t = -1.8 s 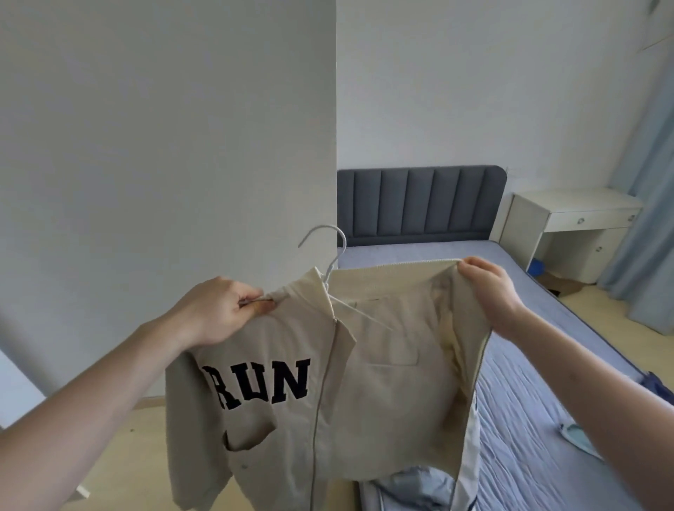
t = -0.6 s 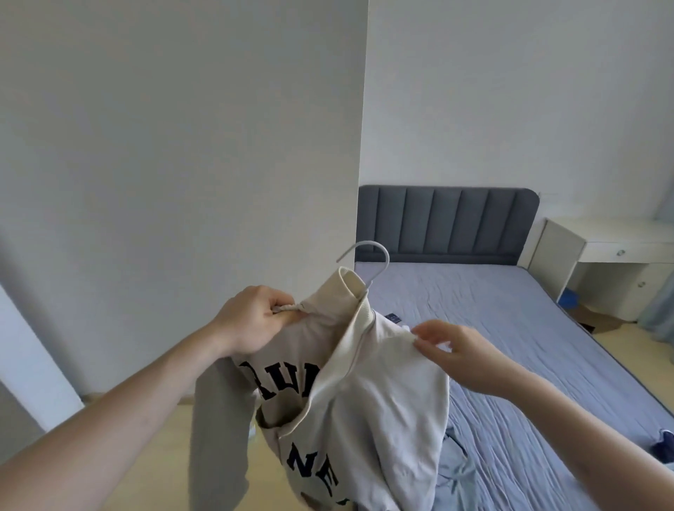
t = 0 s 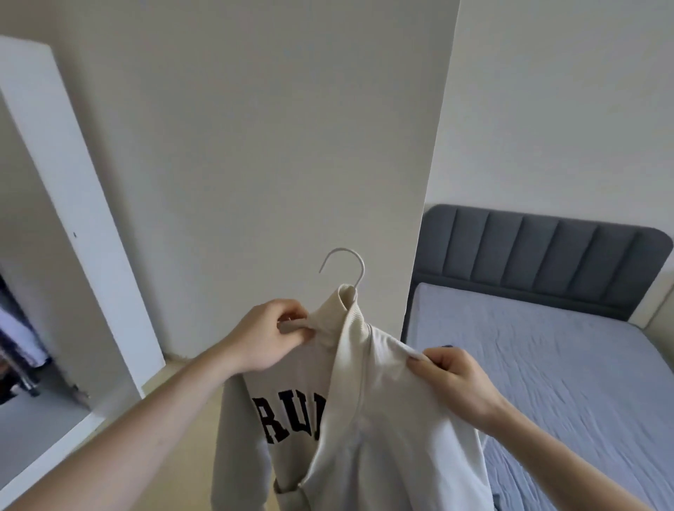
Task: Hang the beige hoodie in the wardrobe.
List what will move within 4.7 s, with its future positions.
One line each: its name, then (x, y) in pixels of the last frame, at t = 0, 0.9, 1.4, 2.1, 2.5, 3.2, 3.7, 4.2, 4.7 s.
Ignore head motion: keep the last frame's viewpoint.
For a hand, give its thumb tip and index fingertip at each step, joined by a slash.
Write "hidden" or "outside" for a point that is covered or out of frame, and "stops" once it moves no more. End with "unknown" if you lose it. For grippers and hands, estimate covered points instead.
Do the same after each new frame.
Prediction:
beige hoodie with black lettering: (353, 416) (123, 415) outside outside outside outside outside outside outside
white wire hanger: (355, 287) outside outside outside outside outside outside hidden hidden
left hand: (311, 332)/(308, 331) (49, 367)/(68, 388) outside outside outside outside outside outside outside
right hand: (408, 360)/(440, 385) (90, 351)/(116, 373) outside outside outside outside outside outside outside

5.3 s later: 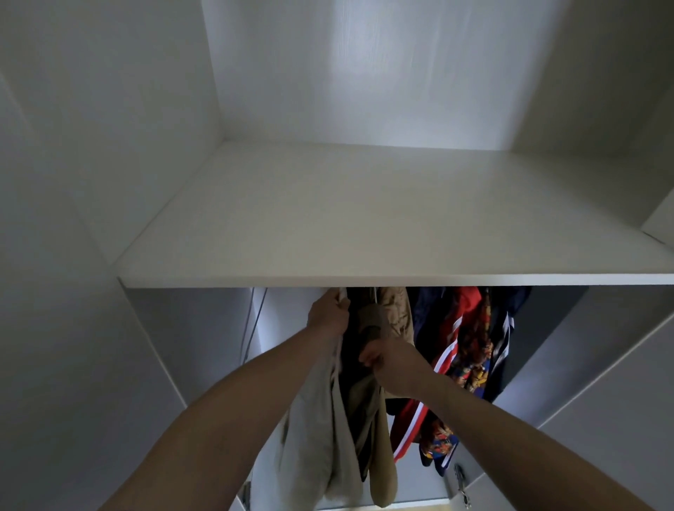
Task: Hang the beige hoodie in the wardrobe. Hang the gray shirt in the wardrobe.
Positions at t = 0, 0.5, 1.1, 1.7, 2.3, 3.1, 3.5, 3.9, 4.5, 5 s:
white wire hanger: (254, 319) (254, 319) (257, 312) (273, 328) outside hidden hidden hidden hidden hidden
left hand: (345, 295)/(344, 295) (312, 342)/(311, 331) (253, 340)/(255, 335) (274, 364)/(277, 363) outside unknown
right hand: (385, 369)/(365, 362) (366, 373)/(354, 365) (356, 393)/(345, 387) (410, 456)/(399, 444) outside unknown

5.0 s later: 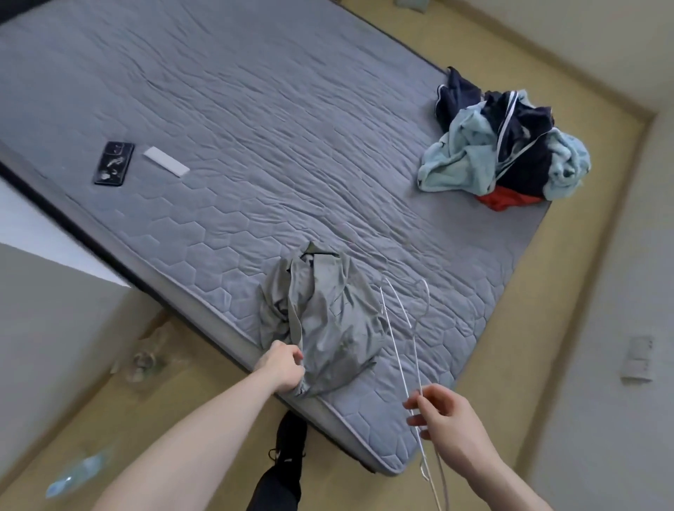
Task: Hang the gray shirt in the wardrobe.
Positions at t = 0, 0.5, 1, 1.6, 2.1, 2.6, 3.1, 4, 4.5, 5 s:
gray button-up shirt: (321, 319) (320, 313) (323, 329) (415, 442) outside outside outside outside hidden hidden
white wire hanger: (411, 374) (406, 358) (442, 373) (620, 471) hidden hidden hidden hidden hidden hidden
left hand: (302, 367)/(305, 360) (310, 325)/(298, 327) (310, 359)/(316, 357) outside unknown
right hand: (421, 398)/(411, 408) (418, 391)/(410, 396) (462, 398)/(455, 409) outside unknown

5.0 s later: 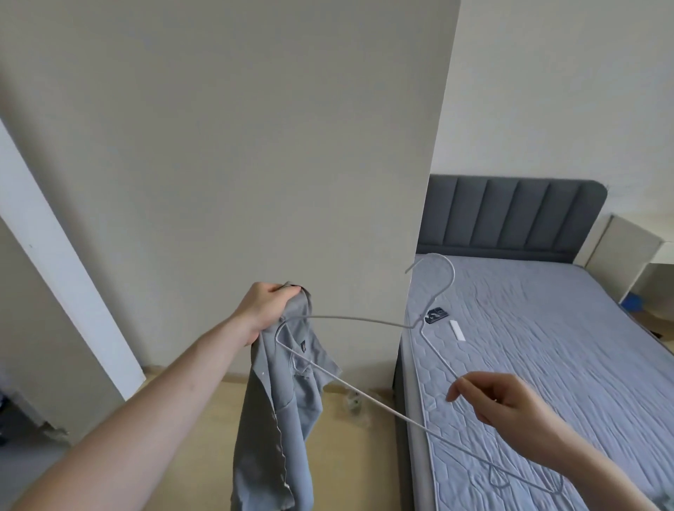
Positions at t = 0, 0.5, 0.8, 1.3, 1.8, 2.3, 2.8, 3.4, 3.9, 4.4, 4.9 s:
gray button-up shirt: (282, 400) (292, 372) (316, 391) (333, 380) (323, 386) (338, 359) (347, 368) (341, 360) (382, 338) (414, 333) (388, 330)
white wire hanger: (413, 363) (394, 361) (391, 350) (416, 357) (416, 344) (427, 325) (432, 291) (389, 281) (378, 265) (409, 183) (398, 191)
left hand: (300, 285)/(295, 303) (322, 246)/(313, 270) (355, 267)/(342, 291) (326, 248)/(308, 274) (394, 284)/(382, 315) (369, 269)/(373, 242) (360, 236)/(352, 248) (319, 232)/(318, 241) (312, 236)/(313, 246) (337, 222)/(344, 231) (319, 216)/(327, 222)
right hand: (460, 380)/(449, 398) (431, 377)/(423, 393) (423, 371)/(412, 383) (455, 382)/(448, 391) (436, 366)/(424, 370) (451, 353)/(438, 359) (519, 364)/(492, 355) (463, 339)/(459, 343) (503, 212)/(498, 230) (393, 342)/(390, 329) (499, 235)/(489, 226)

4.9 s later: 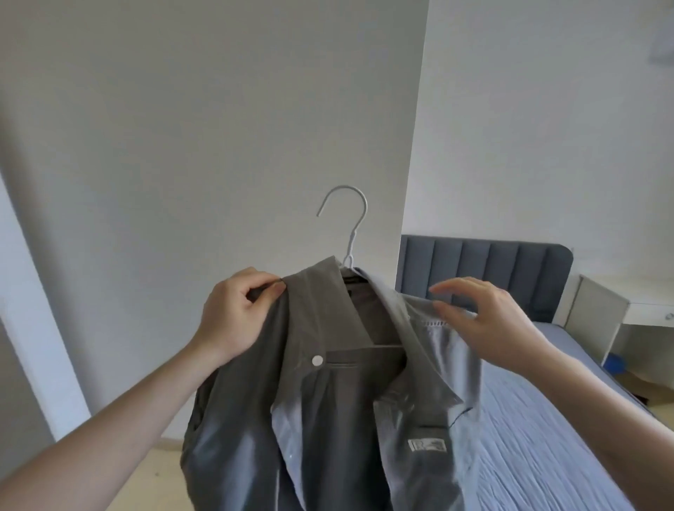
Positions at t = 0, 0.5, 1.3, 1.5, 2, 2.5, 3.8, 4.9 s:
gray button-up shirt: (337, 395) (358, 385) (296, 405) (225, 434) outside outside outside outside
white wire hanger: (349, 263) (372, 274) (294, 301) (214, 323) outside outside outside outside
left hand: (277, 284)/(285, 290) (307, 289)/(310, 295) (229, 336)/(229, 321) (150, 361)/(159, 355) outside outside outside outside
right hand: (435, 304)/(426, 297) (408, 308)/(415, 322) (296, 321)/(303, 336) (213, 344)/(222, 361) outside outside outside outside

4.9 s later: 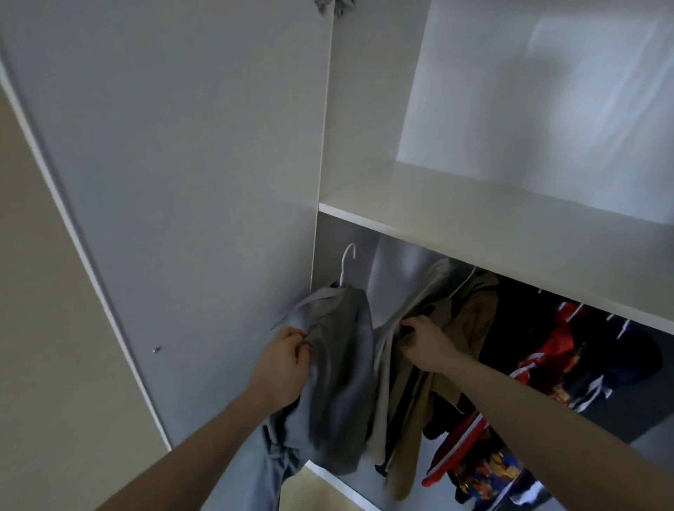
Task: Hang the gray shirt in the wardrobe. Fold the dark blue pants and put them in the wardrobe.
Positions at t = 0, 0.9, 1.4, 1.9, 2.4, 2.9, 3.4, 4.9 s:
beige hoodie with black lettering: (392, 353) (397, 369) (405, 370) (405, 366) (405, 364) (405, 364) (405, 364) hidden
gray button-up shirt: (321, 385) (344, 360) (368, 349) (374, 351) (372, 348) (384, 347) (384, 347) hidden
white wire hanger: (342, 279) (393, 262) (423, 247) (431, 252) hidden hidden hidden hidden
left hand: (302, 345)/(306, 349) (360, 302)/(360, 308) (398, 284)/(396, 289) (409, 289)/(405, 291) (405, 300)/(395, 307) (393, 318)/(385, 307) (437, 371)/(449, 367) unknown
right hand: (400, 345)/(398, 326) (419, 336)/(421, 343) (427, 342)/(431, 345) (426, 345)/(423, 345) (427, 336)/(423, 336) (442, 358)/(440, 349) (486, 415)/(494, 396) unknown

